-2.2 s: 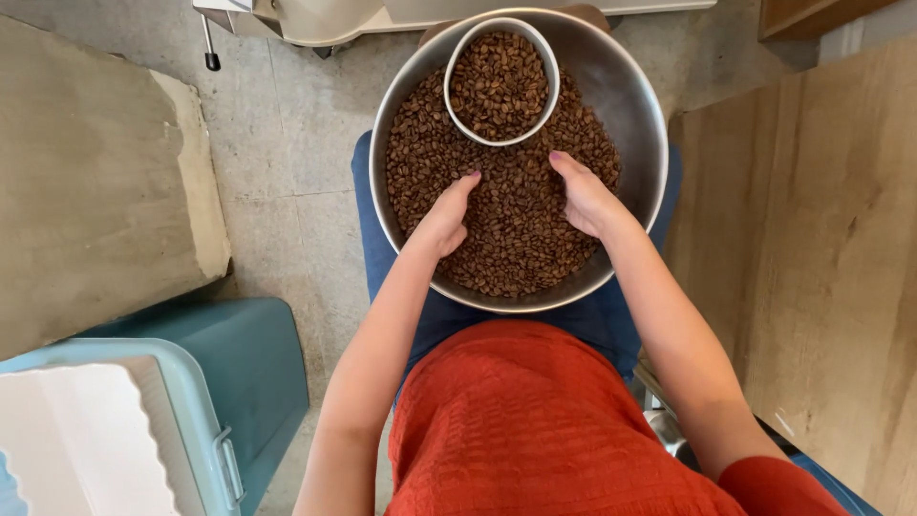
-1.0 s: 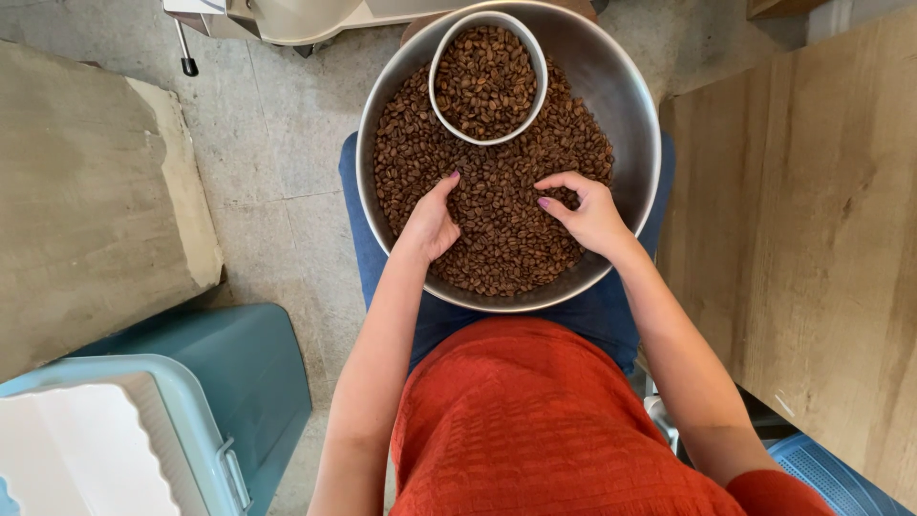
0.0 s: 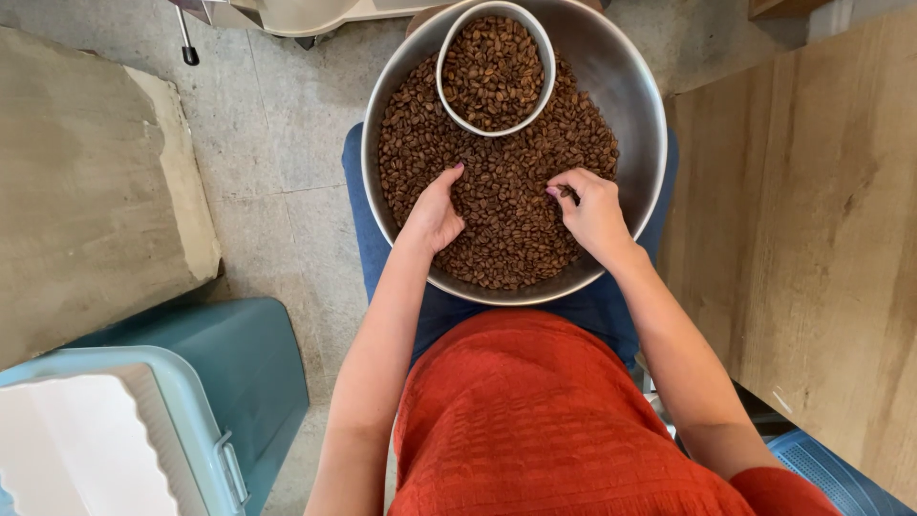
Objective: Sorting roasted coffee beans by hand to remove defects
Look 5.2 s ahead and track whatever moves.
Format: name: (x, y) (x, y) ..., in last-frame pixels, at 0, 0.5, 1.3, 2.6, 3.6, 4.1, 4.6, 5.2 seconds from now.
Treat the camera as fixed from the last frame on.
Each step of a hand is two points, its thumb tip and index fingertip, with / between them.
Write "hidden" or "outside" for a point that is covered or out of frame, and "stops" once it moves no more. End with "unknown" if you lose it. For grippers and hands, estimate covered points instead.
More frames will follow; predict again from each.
left hand: (466, 155)/(465, 164) (463, 154)/(464, 168) (468, 159)/(470, 172) (462, 177)/(473, 171) (458, 178)/(467, 179) (467, 168)/(473, 169) (456, 188)/(464, 166) (484, 140)/(475, 162)
right hand: (553, 186)/(547, 184) (558, 181)/(546, 173) (492, 204)/(479, 197) (484, 182)/(468, 172) (468, 185)/(460, 181) (474, 178)/(473, 178) (504, 68)/(506, 19) (509, 144)/(520, 145)

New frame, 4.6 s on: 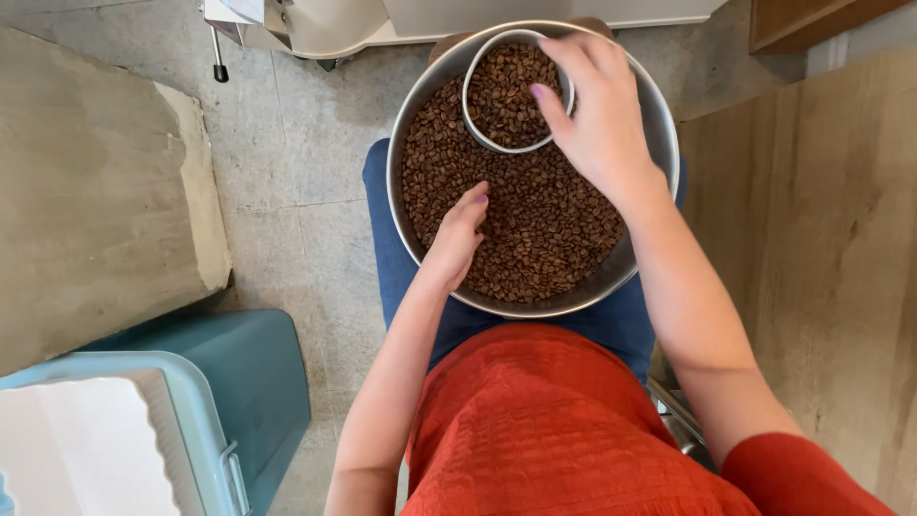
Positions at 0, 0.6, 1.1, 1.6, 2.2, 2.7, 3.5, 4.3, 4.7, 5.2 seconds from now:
left hand: (482, 200)/(488, 180) (512, 155)/(499, 176) (498, 160)/(493, 189) (499, 158)/(489, 188) (498, 156)/(489, 189) (493, 164)/(490, 193) (487, 174)/(500, 197) (485, 173)/(499, 196) (484, 174)/(502, 196) (485, 180)/(510, 194)
right hand: (536, 88)/(541, 43) (534, 160)/(542, 162) (547, 170)/(551, 170) (534, 228)/(525, 215) (531, 230)/(522, 221) (544, 228)/(540, 225) (548, 208)/(537, 199) (545, 205)/(538, 205) (557, 189)/(543, 188) (503, 216)/(496, 212)

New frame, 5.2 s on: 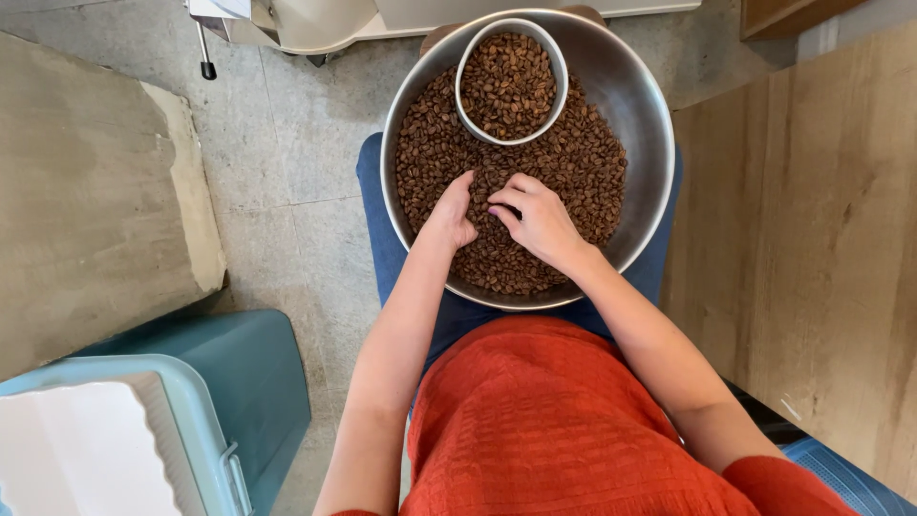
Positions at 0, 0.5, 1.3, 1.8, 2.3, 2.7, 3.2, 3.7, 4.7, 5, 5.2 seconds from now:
roasted coffee bean: hidden hidden (485, 157) (487, 166) (537, 69) hidden hidden hidden hidden hidden hidden
left hand: (476, 169)/(502, 183) (482, 159)/(497, 185) (482, 166)/(499, 180) (480, 168)/(502, 179) (477, 171)/(500, 178) (482, 168)/(500, 183) (486, 166)/(487, 188) (490, 165)/(488, 185) (475, 162)/(474, 165) (502, 146)/(483, 164) (497, 154)/(505, 173)
right hand: (496, 204)/(488, 200) (522, 155)/(514, 155) (496, 160)/(484, 155) (495, 163)/(492, 168) (544, 75)/(535, 67) (579, 142)/(568, 137) (544, 156)/(540, 137) (521, 174)/(519, 169) (596, 145)/(590, 140) (551, 143)/(565, 150) (543, 146)/(559, 156)

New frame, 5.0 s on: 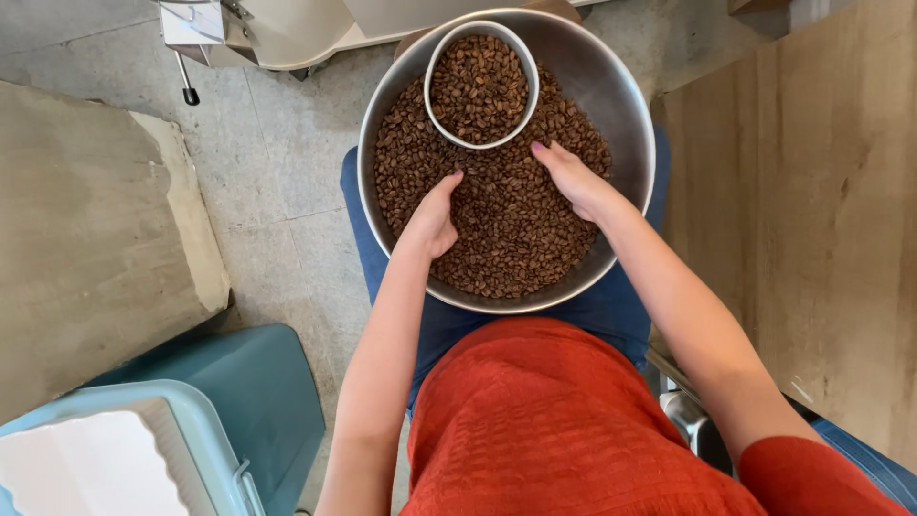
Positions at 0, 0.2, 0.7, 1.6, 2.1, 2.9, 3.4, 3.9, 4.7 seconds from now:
roasted coffee bean: hidden hidden hidden hidden hidden hidden hidden (504, 185) (508, 123)
left hand: (477, 152)/(464, 170) (475, 159)/(487, 176) (458, 171)/(484, 185) stops
right hand: (532, 142)/(550, 146) (524, 145)/(544, 153) (531, 155)/(532, 157) (522, 207)/(514, 193) (531, 196)/(523, 195) (529, 210)/(517, 200) (552, 187)/(535, 192) (515, 192)/(504, 182) (514, 130)/(505, 128)

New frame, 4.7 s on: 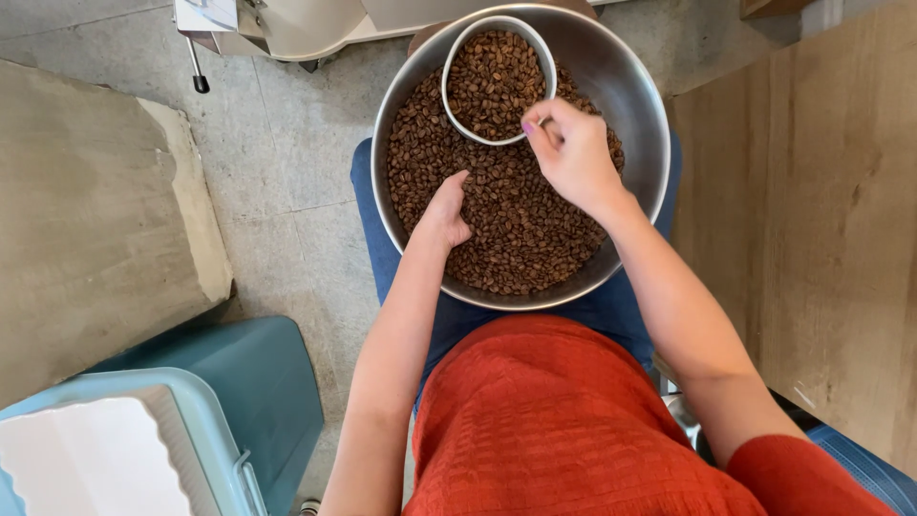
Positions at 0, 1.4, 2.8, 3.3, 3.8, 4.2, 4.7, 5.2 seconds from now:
left hand: (476, 168)/(499, 181) (483, 171)/(503, 181) (479, 176)/(498, 185) (478, 177)/(497, 182) (490, 209)/(487, 180) (460, 222)/(467, 189) (472, 230)/(463, 214) (515, 216)/(462, 183)
right hand: (530, 128)/(521, 127) (518, 172)/(508, 173) (542, 209)/(535, 177) (527, 253)/(522, 204) (564, 194)/(550, 182) (619, 84)/(600, 72) (598, 73)/(594, 69) (602, 76)/(597, 72)

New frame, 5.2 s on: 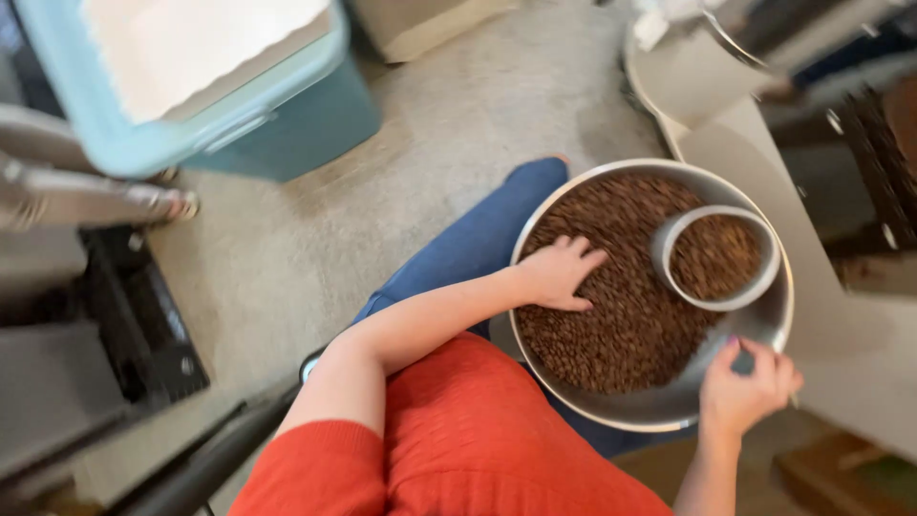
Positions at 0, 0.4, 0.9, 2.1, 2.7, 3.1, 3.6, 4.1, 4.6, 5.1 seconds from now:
roasted coffee bean: hidden hidden hidden hidden (616, 302) (635, 319) hidden hidden hidden hidden
left hand: (590, 308)/(605, 252) (591, 299)/(608, 255) (609, 281)/(607, 263) (660, 286)/(631, 276) (639, 278)/(618, 274) (623, 273)/(608, 280) (616, 273)/(615, 288) (617, 278)/(606, 295) stops
right hand: (741, 346)/(745, 341) (704, 327)/(732, 314) (685, 346)/(685, 336) (627, 314)/(633, 303) (617, 307)/(622, 302) (641, 326)/(637, 323) (734, 316)/(763, 300) (642, 335)/(646, 324) (629, 340)/(639, 322) (636, 342)/(642, 319)

